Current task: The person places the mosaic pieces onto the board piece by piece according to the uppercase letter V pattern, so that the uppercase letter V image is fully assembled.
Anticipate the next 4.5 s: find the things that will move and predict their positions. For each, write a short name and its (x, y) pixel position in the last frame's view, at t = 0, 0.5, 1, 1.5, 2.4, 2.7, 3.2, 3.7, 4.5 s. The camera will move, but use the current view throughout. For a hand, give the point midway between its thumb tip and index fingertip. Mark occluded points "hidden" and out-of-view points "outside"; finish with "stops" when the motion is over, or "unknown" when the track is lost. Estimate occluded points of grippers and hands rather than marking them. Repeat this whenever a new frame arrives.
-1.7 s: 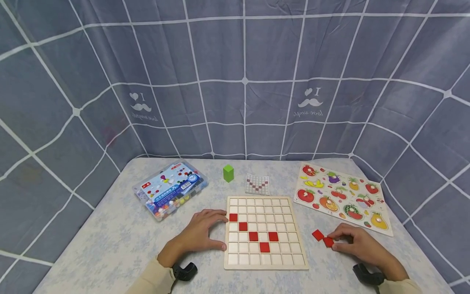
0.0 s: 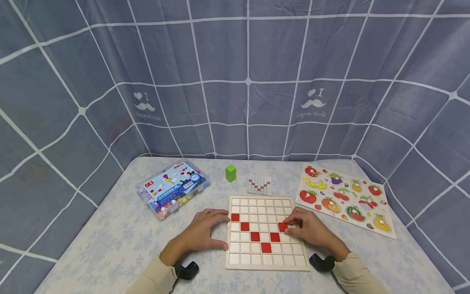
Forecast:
right hand: (282, 228) (282, 229) (283, 229) (282, 228) (299, 222) (318, 236) stops

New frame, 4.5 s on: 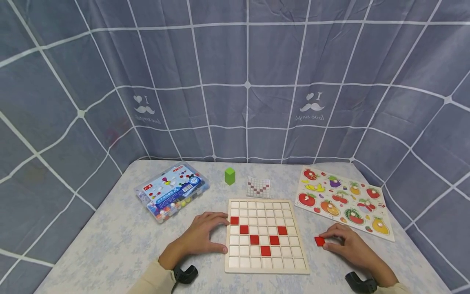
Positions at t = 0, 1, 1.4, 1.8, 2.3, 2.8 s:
red square mosaic tile: (319, 241) (319, 240) (312, 233) (292, 218) (290, 220) (290, 221)
right hand: (319, 241) (319, 241) (311, 235) (292, 221) (289, 223) (289, 224)

